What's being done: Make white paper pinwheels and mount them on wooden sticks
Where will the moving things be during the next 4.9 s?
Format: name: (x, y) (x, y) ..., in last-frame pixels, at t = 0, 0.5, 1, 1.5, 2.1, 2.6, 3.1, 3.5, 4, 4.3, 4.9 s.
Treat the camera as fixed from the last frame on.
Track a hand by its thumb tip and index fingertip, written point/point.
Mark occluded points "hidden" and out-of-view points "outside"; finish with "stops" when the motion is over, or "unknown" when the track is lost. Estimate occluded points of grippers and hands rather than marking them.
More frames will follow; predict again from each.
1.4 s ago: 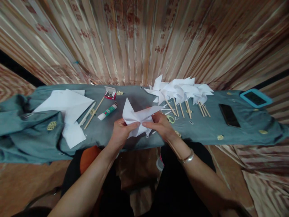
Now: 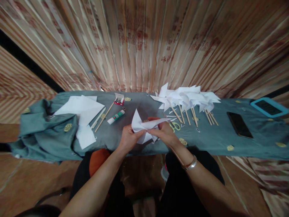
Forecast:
white paper pinwheel: (145, 128) (103, 111) (76, 99) (70, 99) (71, 99) (75, 100) (75, 100) (75, 100) (76, 100) (76, 100) (102, 99)
left hand: (148, 131)/(146, 127) (106, 114)/(103, 113) (80, 104)/(76, 102) (74, 104)/(69, 102) (76, 104)/(70, 100) (78, 105)/(72, 98) (78, 104)/(73, 99) (79, 104)/(74, 99) (79, 105)/(75, 99) (80, 105)/(75, 100) (105, 101)/(101, 99)
right hand: (146, 131)/(147, 120) (146, 119)/(144, 117) (118, 100)/(117, 102) (117, 101)/(118, 102) (117, 101)/(118, 101) (116, 102)/(117, 102) (117, 101)/(118, 102) (117, 100)/(117, 101) (117, 100)/(117, 101) (116, 101)/(116, 102) (138, 107)/(138, 108)

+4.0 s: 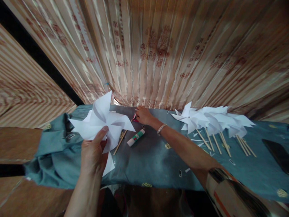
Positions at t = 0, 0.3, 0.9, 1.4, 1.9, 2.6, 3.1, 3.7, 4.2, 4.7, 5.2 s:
white paper pinwheel: (105, 123) (106, 123) (135, 125) (170, 133) (182, 140) stops
small metal thumbtack: hidden hidden (170, 135) (188, 146) (190, 146) stops
left hand: (108, 129)/(105, 122) (109, 128)/(104, 122) (139, 128)/(134, 124) (174, 136)/(169, 132) (189, 144)/(184, 141) (190, 146)/(185, 142) (189, 146)/(184, 142) (189, 147)/(185, 143) (188, 147)/(184, 143) (190, 149)/(184, 143) (190, 149)/(184, 142)
right hand: (137, 116)/(136, 117) (137, 117)/(136, 118) (172, 134)/(170, 133) (190, 150)/(189, 150) (195, 150)/(193, 151) (194, 149)/(192, 150) (193, 149)/(192, 150) stops

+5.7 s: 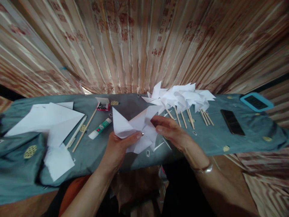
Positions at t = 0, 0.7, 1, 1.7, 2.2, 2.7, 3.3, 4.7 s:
white paper pinwheel: (138, 130) (138, 135) (137, 137) (137, 137) (137, 137) (137, 137) (137, 137) (141, 148)
left hand: (143, 134)/(139, 128) (143, 138)/(138, 134) (141, 138)/(137, 135) (141, 137)/(136, 135) (141, 137)/(135, 137) (141, 137)/(136, 136) (141, 136)/(135, 136) (138, 141)/(141, 140)
right hand: (155, 129)/(147, 122) (144, 141)/(145, 134) (146, 141)/(145, 135) (144, 140)/(145, 136) (145, 140)/(143, 135) (144, 139)/(143, 135) (142, 140)/(145, 136) (142, 146)/(141, 144)

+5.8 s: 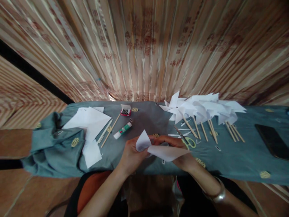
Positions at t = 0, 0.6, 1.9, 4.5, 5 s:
white paper pinwheel: (155, 148) (158, 137) (166, 151) (168, 146) (165, 148)
wooden stick: (112, 128) (113, 124) (155, 151) hidden (155, 157)
left hand: (157, 147)/(156, 140) (115, 124)/(117, 123) (155, 147)/(152, 147) unknown
right hand: (157, 150)/(155, 148) (164, 140)/(161, 136) (169, 149)/(166, 144) (171, 145)/(170, 142) (172, 146)/(171, 143)

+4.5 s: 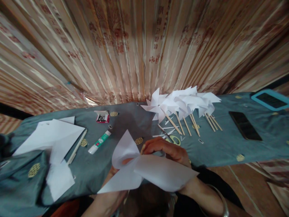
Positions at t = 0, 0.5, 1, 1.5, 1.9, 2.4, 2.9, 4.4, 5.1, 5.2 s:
white paper pinwheel: (141, 166) (142, 165) (140, 149) (129, 152) (127, 166) (137, 171) stops
wooden stick: hidden (134, 174) (128, 179) (122, 194) (135, 210) (147, 212) (147, 214) (143, 216) stops
right hand: (145, 165)/(145, 159) (146, 164)/(146, 159) (144, 150)/(146, 144) (132, 154)/(133, 151) (129, 166)/(130, 160) (139, 171)/(140, 163) unknown

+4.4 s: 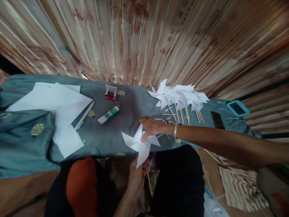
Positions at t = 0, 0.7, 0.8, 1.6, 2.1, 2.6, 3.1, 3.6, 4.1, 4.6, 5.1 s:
white paper pinwheel: (140, 142) (140, 141) (140, 141) (140, 141) (140, 141) (141, 141) (140, 133) (142, 85) (152, 91) (155, 88) (161, 93)
wooden stick: (147, 169) (146, 169) (145, 169) (144, 170) (146, 167) (145, 169) (145, 165) (146, 117) (149, 114) (153, 111) (155, 115)
small metal thumbtack: hidden hidden hidden hidden hidden hidden (141, 132) (144, 84) (153, 90) (156, 87) (162, 92)
left hand: (149, 157)/(148, 159) (148, 156)/(149, 158) (148, 158)/(147, 161) (146, 157)/(146, 163) (147, 155)/(148, 156) (147, 156)/(148, 156) (149, 153)/(148, 155) (150, 109)/(147, 109) (153, 109)/(150, 109) (155, 115)/(152, 111) (158, 119)/(154, 115)
right hand: (142, 143)/(145, 134) (141, 143)/(145, 134) (141, 143)/(145, 133) (141, 142)/(144, 131) (141, 141)/(146, 134) (143, 141)/(151, 137) (156, 126)/(154, 123) (146, 129)/(144, 131) (147, 122)/(145, 123) (150, 119)/(147, 120) (177, 101)/(176, 96)

